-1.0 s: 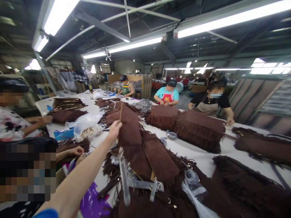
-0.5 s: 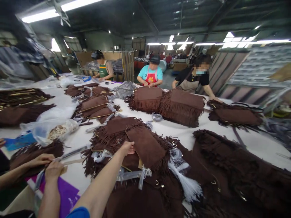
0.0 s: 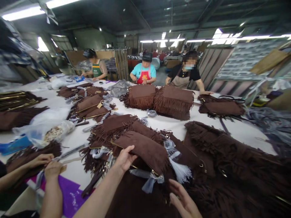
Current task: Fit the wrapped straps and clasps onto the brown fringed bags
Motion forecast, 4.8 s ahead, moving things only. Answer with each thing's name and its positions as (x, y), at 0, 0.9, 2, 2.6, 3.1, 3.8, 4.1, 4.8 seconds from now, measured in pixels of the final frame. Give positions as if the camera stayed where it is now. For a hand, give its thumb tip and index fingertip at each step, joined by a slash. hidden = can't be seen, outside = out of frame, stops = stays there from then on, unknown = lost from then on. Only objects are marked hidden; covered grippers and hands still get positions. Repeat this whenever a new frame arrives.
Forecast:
brown fringed bag: (145, 151) (130, 179) (127, 200) (140, 205) (145, 211) (147, 212) (147, 203) (146, 203)
left hand: (134, 147)/(133, 144) (133, 189)/(127, 176) (153, 215)/(154, 216) (100, 203)/(104, 205) (92, 207)/(95, 210) outside (138, 215)/outside (161, 205)/(166, 193)

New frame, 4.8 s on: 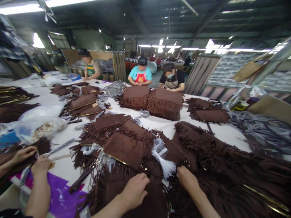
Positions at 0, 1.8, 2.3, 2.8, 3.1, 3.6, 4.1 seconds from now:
brown fringed bag: (132, 195) hidden hidden (129, 211) stops
coiled plastic-wrapped strap with gold clasps: (158, 145) hidden (156, 135) (139, 167) (127, 209) outside (124, 208)
left hand: (145, 195)/(151, 185) (165, 141)/(160, 137) (157, 135)/(157, 128) (133, 168)/(135, 150) (117, 215)/(125, 186) (125, 210)/(129, 211) (123, 199)/(127, 198)

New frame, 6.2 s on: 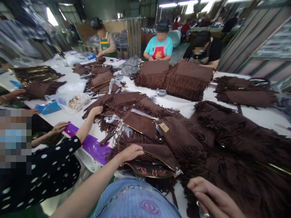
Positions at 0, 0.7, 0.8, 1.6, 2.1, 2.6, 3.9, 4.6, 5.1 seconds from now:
brown fringed bag: (150, 159) (151, 156) (150, 155) (147, 151) (146, 150) (145, 151) (145, 150) (150, 154) (150, 154)
coiled plastic-wrapped strap with gold clasps: hidden (158, 184) (158, 184) (158, 184) (158, 184) (158, 184) (158, 184) (162, 184) (163, 180)
left hand: (143, 153)/(140, 157) (144, 148)/(144, 150) (149, 155)/(149, 156) (154, 157)/(159, 158) (161, 156)/(160, 157) (161, 154)/(162, 156) (159, 154)/(162, 157) (162, 173)/(160, 174) (162, 170)/(160, 169)
right hand: (189, 188)/(189, 198) (165, 170)/(166, 177) (163, 168)/(165, 175) (165, 162)/(165, 168) (165, 163)/(166, 167) (167, 160)/(166, 166) (166, 160)/(164, 163) (173, 165)/(170, 156) (174, 161)/(170, 159)

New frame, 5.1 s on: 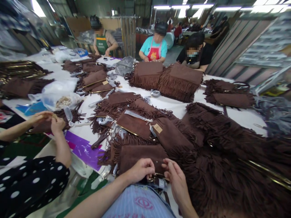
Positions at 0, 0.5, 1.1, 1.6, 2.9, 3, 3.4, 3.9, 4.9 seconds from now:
brown fringed bag: (142, 157) (142, 157) (142, 157) (142, 157) (142, 157) (142, 157) (147, 158) (146, 163) (144, 161)
coiled plastic-wrapped strap with gold clasps: (157, 181) (155, 180) (155, 180) (155, 182) (156, 183) (157, 184) (149, 172) hidden hidden
left hand: (156, 172)/(154, 172) (155, 167)/(152, 167) (154, 170)/(154, 166) (155, 171)/(155, 168) (138, 178)/(146, 167) (136, 176)/(142, 168) (146, 159)/(148, 163) (117, 182)/(122, 179) (121, 178)/(122, 177)
right hand: (167, 162)/(164, 160) (161, 165)/(158, 169) (158, 168)/(156, 172) (157, 169)/(155, 174) (161, 190)/(160, 180) (161, 189)/(160, 181) (154, 168)/(152, 169) (150, 172)/(150, 178) (136, 174)/(135, 178)

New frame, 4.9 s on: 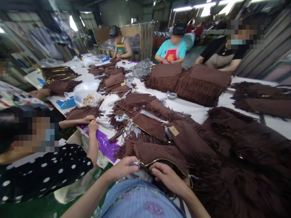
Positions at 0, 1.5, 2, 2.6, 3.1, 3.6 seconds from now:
brown fringed bag: (159, 159) hidden (109, 70) (113, 80) stops
brown fringed bag: (189, 139) (189, 139) (189, 139) (189, 139) (185, 141) (167, 146)

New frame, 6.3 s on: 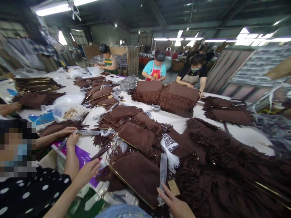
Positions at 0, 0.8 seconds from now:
left hand: (101, 164)/(99, 170) (137, 168)/(143, 165)
right hand: (174, 203)/(160, 188) (181, 165)/(180, 170)

